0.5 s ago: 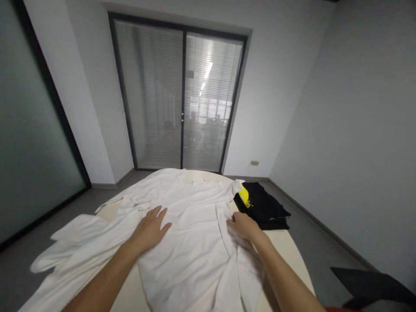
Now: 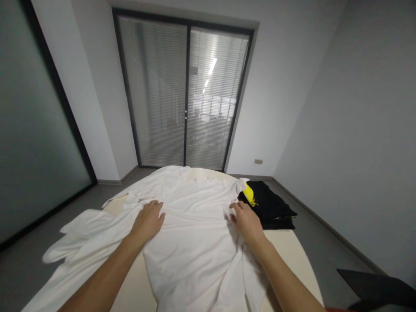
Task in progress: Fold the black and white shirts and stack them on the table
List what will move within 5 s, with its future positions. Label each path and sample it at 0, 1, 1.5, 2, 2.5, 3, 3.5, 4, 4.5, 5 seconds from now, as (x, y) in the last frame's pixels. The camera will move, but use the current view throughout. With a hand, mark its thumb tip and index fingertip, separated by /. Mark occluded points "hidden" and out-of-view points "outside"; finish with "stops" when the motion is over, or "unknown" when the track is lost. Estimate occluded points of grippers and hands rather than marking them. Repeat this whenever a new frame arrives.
left hand: (162, 213)/(162, 205) (174, 211)/(173, 218) (170, 215)/(170, 214) (169, 218)/(172, 210) (179, 220)/(184, 214) (189, 233)/(191, 219) stops
right hand: (234, 217)/(231, 213) outside/(156, 310) unknown

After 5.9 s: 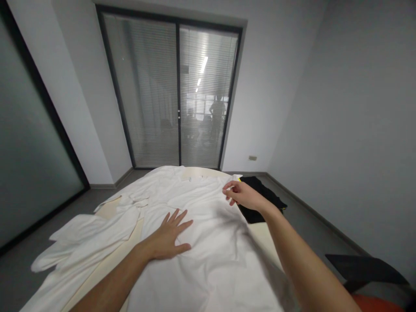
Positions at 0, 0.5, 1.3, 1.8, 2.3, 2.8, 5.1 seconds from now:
left hand: (189, 248)/(192, 221) (189, 240)/(189, 217) (179, 220)/(175, 208) (174, 217)/(172, 207) (170, 211)/(171, 206) (160, 209)/(157, 200) (145, 185)/(146, 174)
right hand: (222, 190)/(224, 192) (219, 204)/(217, 205) (209, 203)/(215, 195) (197, 205)/(198, 197) (183, 221)/(179, 217) (152, 311)/(126, 292) outside/(115, 311)

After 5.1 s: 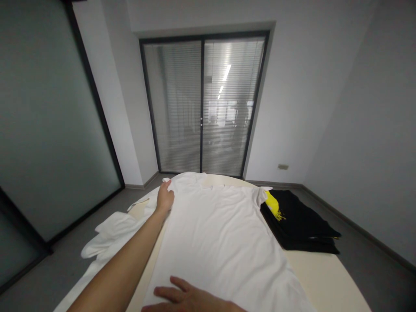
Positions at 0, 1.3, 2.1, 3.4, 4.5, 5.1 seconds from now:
left hand: (169, 191)/(171, 181) (192, 215)/(190, 204) (191, 215)/(191, 206) unknown
right hand: outside outside (259, 192)/(266, 195) (238, 204)/(233, 194) (230, 198)/(237, 189) (217, 201)/(223, 195)

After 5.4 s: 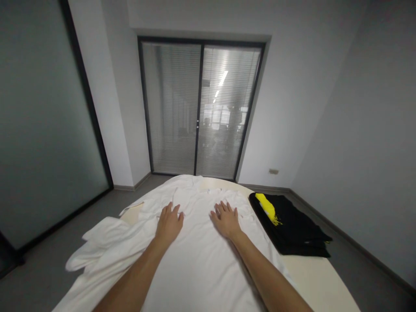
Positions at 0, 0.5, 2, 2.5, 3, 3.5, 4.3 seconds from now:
white T-shirt: (211, 245) (211, 245) (209, 241) (214, 241) (215, 240) (218, 244) (221, 248)
left hand: (181, 213)/(179, 206) (179, 211)/(181, 204) (181, 218)/(179, 219) (187, 223)/(185, 223) (190, 219)/(189, 220) (195, 225)/(195, 223) (196, 231)/(199, 222)
right hand: (213, 212)/(217, 205) (204, 233)/(204, 221) (187, 201)/(188, 187) (191, 195)/(194, 191) (191, 193)/(193, 187) (197, 201)/(197, 188) (204, 224)/(211, 212)

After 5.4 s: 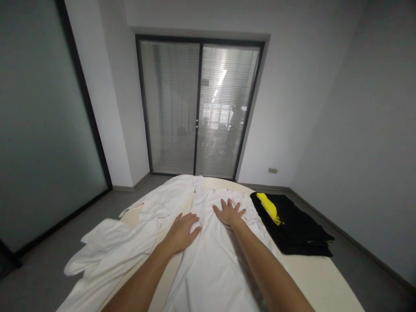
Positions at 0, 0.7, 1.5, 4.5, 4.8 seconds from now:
white T-shirt: (222, 246) (222, 246) (231, 256) stops
left hand: (199, 227)/(200, 220) (193, 222)/(199, 222) (198, 222)/(201, 223) (209, 230)/(212, 230) (210, 237)/(211, 223)
right hand: (214, 205)/(223, 200) (214, 206)/(215, 202) (190, 287)/(183, 284) outside outside

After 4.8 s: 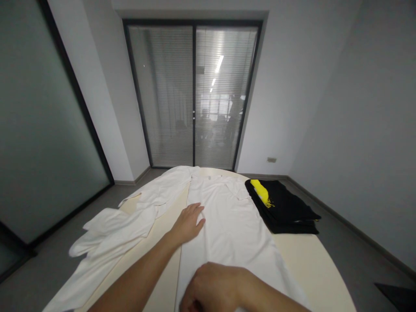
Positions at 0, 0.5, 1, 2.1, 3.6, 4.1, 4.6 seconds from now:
white T-shirt: (224, 235) (223, 235) (223, 235) (223, 235) (214, 232) stops
left hand: (203, 220)/(204, 208) (204, 223)/(198, 204) (202, 219)/(201, 206) (208, 227)/(204, 206) unknown
right hand: outside outside/(182, 308) outside (229, 211)/(234, 200) (227, 191)/(225, 183) (219, 193)/(217, 191) (209, 200)/(215, 195)

